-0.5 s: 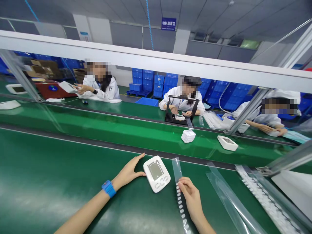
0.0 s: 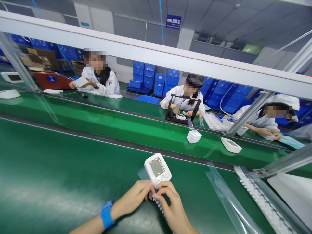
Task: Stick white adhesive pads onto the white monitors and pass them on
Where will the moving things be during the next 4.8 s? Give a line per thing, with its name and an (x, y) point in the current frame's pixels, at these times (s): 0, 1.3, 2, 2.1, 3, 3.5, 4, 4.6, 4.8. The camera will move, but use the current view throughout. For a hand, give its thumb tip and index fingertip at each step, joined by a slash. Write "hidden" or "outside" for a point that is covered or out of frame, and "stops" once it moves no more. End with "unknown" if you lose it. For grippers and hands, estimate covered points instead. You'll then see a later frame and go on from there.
clear strip of white adhesive pads: (157, 201) (142, 197) (154, 202) (155, 203) (150, 199) stops
left hand: (153, 181)/(153, 197) (140, 169)/(137, 184) (150, 177)/(149, 192) (151, 179)/(151, 193) (149, 177)/(150, 188) stops
right hand: (159, 194)/(156, 199) (160, 179)/(160, 181) (162, 177)/(162, 177) (161, 181)/(160, 183) (162, 188)/(159, 191) (168, 171)/(168, 175) (168, 171)/(168, 175) (168, 172)/(170, 171) (169, 171)/(171, 167)

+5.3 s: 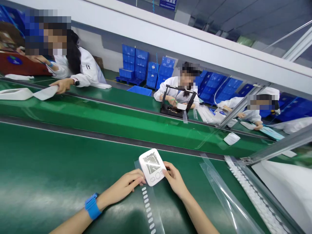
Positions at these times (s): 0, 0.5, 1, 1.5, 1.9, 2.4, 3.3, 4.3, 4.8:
white monitor with grey screen: (152, 167) (152, 168) (152, 170) (161, 120) (167, 117) (176, 109) stops
white monitor with grey screen: (46, 93) (46, 93) (46, 93) (46, 93) (46, 93) (46, 93) (46, 93) (91, 111) (106, 112)
clear strip of white adhesive pads: (147, 200) (147, 200) (146, 197) (140, 181) (139, 178) (155, 188) (169, 181) hidden hidden
left hand: (144, 178)/(147, 188) (143, 178)/(147, 188) (144, 177)/(148, 187) (136, 163)/(140, 172) (138, 172)/(143, 168) (152, 179)/(153, 170) (165, 174)/(167, 169) (103, 118)/(86, 110) (110, 119)/(102, 110)
right hand: (163, 169)/(160, 166) (165, 169)/(161, 167) (164, 171)/(161, 168) (166, 122)/(166, 120) (162, 118)/(164, 116) (157, 183)/(153, 185) (169, 176)/(166, 176) unknown

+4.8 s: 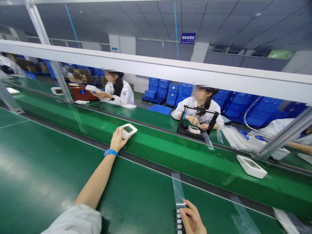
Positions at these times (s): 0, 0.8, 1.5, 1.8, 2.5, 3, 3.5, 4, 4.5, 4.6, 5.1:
white monitor with grey screen: (127, 131) (172, 231) (168, 222) stops
left hand: (130, 137)/(124, 128) outside (154, 230)/outside (154, 232)/outside (154, 229)/outside (155, 231)/outside (157, 222)/outside outside outside (160, 233)/outside (158, 226)/outside

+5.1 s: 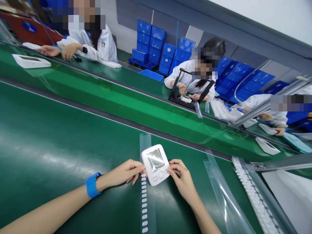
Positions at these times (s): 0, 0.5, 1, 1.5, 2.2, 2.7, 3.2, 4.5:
white monitor with grey screen: (156, 164) (156, 164) (157, 165) (157, 164) (177, 103) (179, 107) (180, 107) (187, 98)
clear strip of white adhesive pads: (147, 185) (147, 186) (147, 186) (146, 182) (137, 152) (137, 149) (137, 148) (147, 162)
left hand: (147, 167)/(146, 179) (147, 168)/(146, 179) (148, 169)/(145, 181) (147, 165)/(145, 176) (137, 146)/(138, 156) (137, 146)/(137, 156) (137, 146)/(138, 157) (145, 156)/(146, 164)
right hand: (169, 168)/(167, 173) (168, 169)/(167, 173) (172, 165)/(171, 162) (168, 166)/(165, 156) (175, 107)/(177, 107) (182, 107)/(185, 107) (182, 110)/(184, 109) (147, 160)/(145, 158)

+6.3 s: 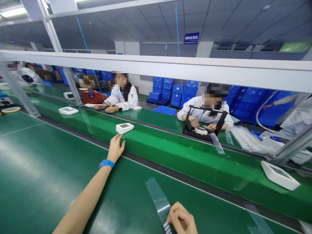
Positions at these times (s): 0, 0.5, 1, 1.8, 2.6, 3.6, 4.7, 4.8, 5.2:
white monitor with grey screen: (125, 128) (129, 129) (139, 130) outside (183, 227) stops
clear strip of white adhesive pads: (163, 213) (155, 210) (147, 206) hidden outside outside outside outside outside
left hand: (125, 141)/(123, 135) (131, 130)/(122, 126) (139, 136)/(135, 128) outside/(172, 206) (164, 231)/outside outside outside outside outside

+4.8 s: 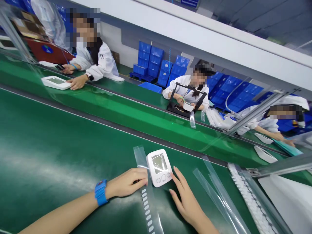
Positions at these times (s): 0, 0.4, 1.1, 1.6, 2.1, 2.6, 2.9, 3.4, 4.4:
white monitor with grey screen: (159, 168) (160, 167) (163, 165) (163, 165) (163, 165) (163, 165) (163, 165) (163, 166) (175, 112)
clear strip of white adhesive pads: (147, 195) (147, 189) (155, 191) (156, 192) (146, 180) (146, 181) (146, 182) (150, 187) (140, 165)
left hand: (149, 179)/(147, 188) (150, 172)/(153, 178) (155, 174)/(154, 187) (154, 175)/(157, 183) (144, 162)/(144, 171) (144, 162)/(144, 171) (144, 162)/(144, 171) (150, 172)/(150, 182) (142, 160)/(142, 169)
right hand: (173, 190)/(171, 173) (162, 176)/(167, 159) (156, 187)/(153, 187) (157, 192)/(152, 192) (172, 170)/(171, 174) (172, 172)/(171, 177) (172, 172)/(173, 176) (169, 173)/(169, 164) (172, 114)/(176, 110)

